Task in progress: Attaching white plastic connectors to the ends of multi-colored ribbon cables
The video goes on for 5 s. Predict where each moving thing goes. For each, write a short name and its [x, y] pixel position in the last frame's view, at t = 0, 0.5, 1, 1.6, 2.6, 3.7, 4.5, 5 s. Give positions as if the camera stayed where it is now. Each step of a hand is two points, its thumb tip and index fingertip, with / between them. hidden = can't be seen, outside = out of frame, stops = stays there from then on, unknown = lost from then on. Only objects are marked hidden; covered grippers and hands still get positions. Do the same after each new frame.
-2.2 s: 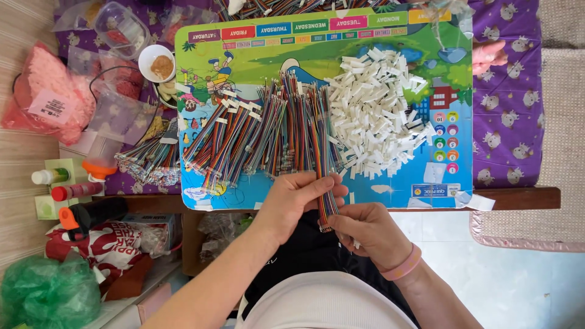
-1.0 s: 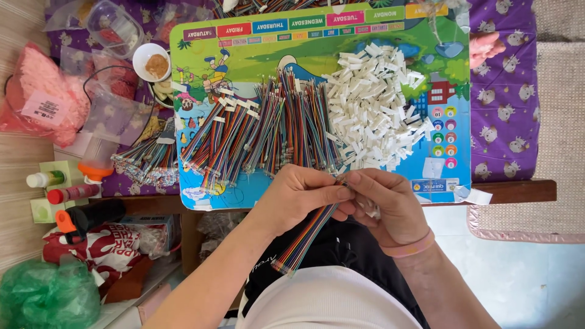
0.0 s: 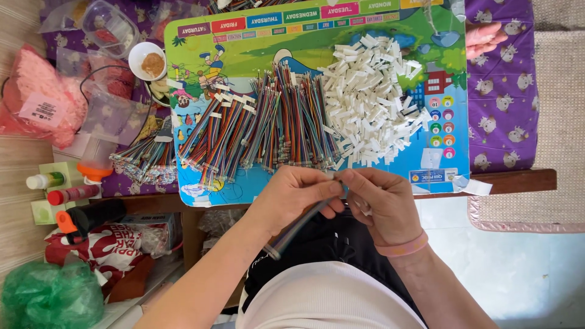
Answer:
multi-colored ribbon cable: [304, 218] [294, 218] [296, 222] [290, 223] [296, 217] [288, 221] [295, 216] [305, 216]
handful of white plastic connectors: [363, 207] [364, 191] [365, 210] [366, 216] [376, 222] [382, 213] [375, 207] [372, 209]
white plastic connector: hidden hidden [340, 192] [336, 208] [341, 210] [342, 207] [343, 200] [341, 205]
left hand: [342, 189]/[344, 193] [333, 195]/[337, 201] [337, 200]/[339, 204] [335, 216]/[340, 218] [339, 220]/[342, 222] [333, 215]/[334, 218] [336, 206]/[338, 215] [330, 211]/[326, 226]
right hand: [347, 171]/[339, 175] [363, 174]/[345, 166] [343, 191]/[334, 174] [341, 195]/[327, 190] [345, 213]/[340, 206] [350, 207]/[344, 201] [345, 201]/[345, 195] [340, 207]/[340, 201]

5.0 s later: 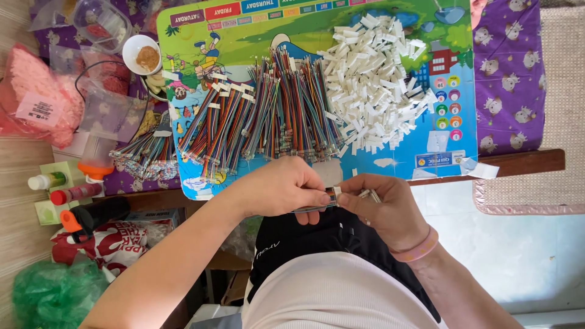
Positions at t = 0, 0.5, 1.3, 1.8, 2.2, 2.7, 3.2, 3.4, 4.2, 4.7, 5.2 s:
multi-colored ribbon cable: [300, 207] [307, 183] [279, 175] [280, 182] [208, 117] [190, 114] stops
multi-colored ribbon cable: hidden hidden hidden hidden hidden [297, 118] [306, 129] [310, 136] [319, 211] [317, 210] [302, 197]
handful of white plastic connectors: [371, 197] [372, 194] [367, 199] [367, 202] [371, 195] [361, 191] [345, 198] [350, 204] [367, 188] [366, 186] [366, 179]
white plastic connector: [337, 194] [342, 180] [338, 174] [336, 176] [270, 126] [207, 77] [207, 77] [207, 77] hidden hidden hidden
left hand: [328, 201]/[325, 216] [330, 189]/[324, 203] [332, 180]/[328, 177] [336, 186]/[337, 179] [249, 118]/[248, 120] [297, 151]/[285, 169] [326, 172]/[330, 161] [330, 165]/[333, 173] [349, 188]/[348, 186] [348, 183]/[350, 183] [332, 170]/[336, 172]
right hand: [339, 197]/[338, 191] [345, 181]/[344, 176] [344, 173]/[335, 172] [340, 174]/[335, 175] [361, 158]/[346, 171] [344, 157]/[331, 163] [320, 172]/[316, 173] [325, 180]/[324, 185] [341, 157]/[337, 160] [339, 152]/[335, 158] [361, 163]/[345, 153]

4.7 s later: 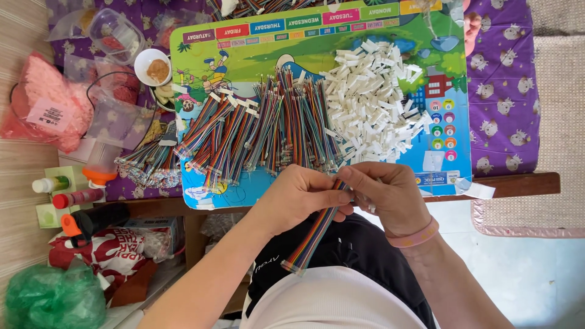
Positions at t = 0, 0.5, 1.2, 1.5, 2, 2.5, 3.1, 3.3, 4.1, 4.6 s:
multi-colored ribbon cable: [319, 225] [305, 210] [307, 222] [306, 223] [300, 222] [299, 223] [295, 223] [296, 222] [299, 209] [315, 197]
handful of white plastic connectors: [367, 204] [367, 196] [379, 201] [382, 213] [390, 217] [392, 218] [389, 216] [387, 214] [373, 213] [374, 213]
white plastic connector: hidden hidden [351, 201] [353, 203] [353, 209] [353, 211] [350, 209] [349, 208] [340, 203] [345, 195]
left hand: [350, 200]/[351, 199] [334, 187]/[339, 188] [346, 217]/[350, 215] [351, 216]/[356, 214] [341, 223]/[340, 223] [342, 223]/[342, 225] [339, 221]/[339, 223] [338, 219]/[339, 222] [327, 212]/[328, 224] [334, 200]/[326, 215]
right hand: [342, 170]/[338, 175] [363, 181]/[347, 170] [353, 212]/[344, 191] [355, 206]/[341, 190] [361, 211]/[351, 203] [361, 213]/[353, 205] [357, 213]/[350, 204] [352, 214]/[345, 206] [341, 210]/[342, 203] [344, 199]/[345, 192]

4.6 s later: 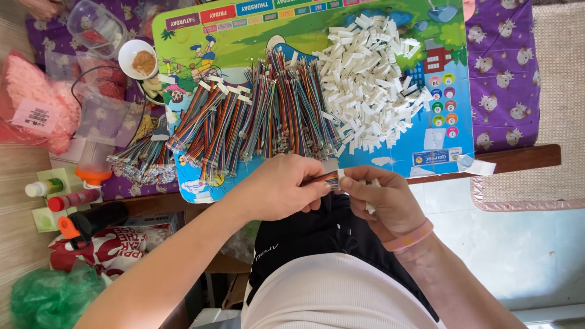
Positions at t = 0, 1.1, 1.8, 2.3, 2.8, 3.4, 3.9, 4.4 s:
multi-colored ribbon cable: [306, 182] [197, 116] [185, 116] stops
multi-colored ribbon cable: hidden hidden [305, 132] [304, 158] [319, 201] [316, 213] [304, 205] [301, 215]
handful of white plastic connectors: [371, 196] [368, 184] [342, 201] [355, 202] [376, 187] [373, 196] [367, 197] [370, 192]
white plastic connector: [341, 179] [221, 88] hidden hidden hidden hidden hidden hidden
left hand: [329, 184]/[322, 200] [229, 111]/[217, 101] [317, 176]/[319, 164] [299, 115]/[308, 115] [343, 180]/[344, 181] [346, 190]/[347, 188] [340, 180]/[341, 184] [337, 200]/[338, 202]
right hand: [340, 183]/[341, 175] [361, 151]/[342, 161] [318, 180]/[316, 180] [325, 206]/[319, 209] [350, 144]/[351, 178] [347, 159]/[339, 169] [350, 159]/[340, 167] [355, 176]/[342, 164]

